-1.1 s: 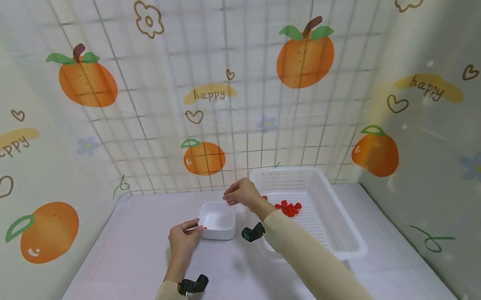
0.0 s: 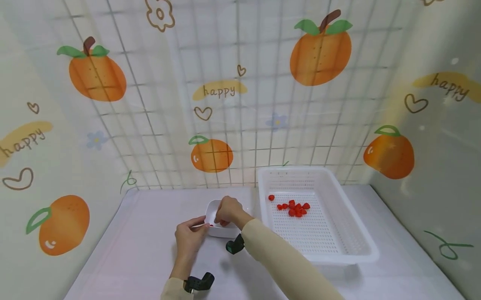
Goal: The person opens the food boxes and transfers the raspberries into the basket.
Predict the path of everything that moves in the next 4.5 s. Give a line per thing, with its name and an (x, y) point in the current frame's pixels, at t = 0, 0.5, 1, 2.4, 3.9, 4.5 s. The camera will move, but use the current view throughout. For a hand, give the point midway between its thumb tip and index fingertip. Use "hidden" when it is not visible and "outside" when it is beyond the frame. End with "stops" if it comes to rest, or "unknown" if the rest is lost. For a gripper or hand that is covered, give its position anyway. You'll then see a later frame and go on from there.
red raspberry: hidden hidden hidden (229, 190) (301, 203) (307, 215)
right hand: (232, 217) (228, 220) (227, 221) (245, 186) (315, 198) (325, 210)

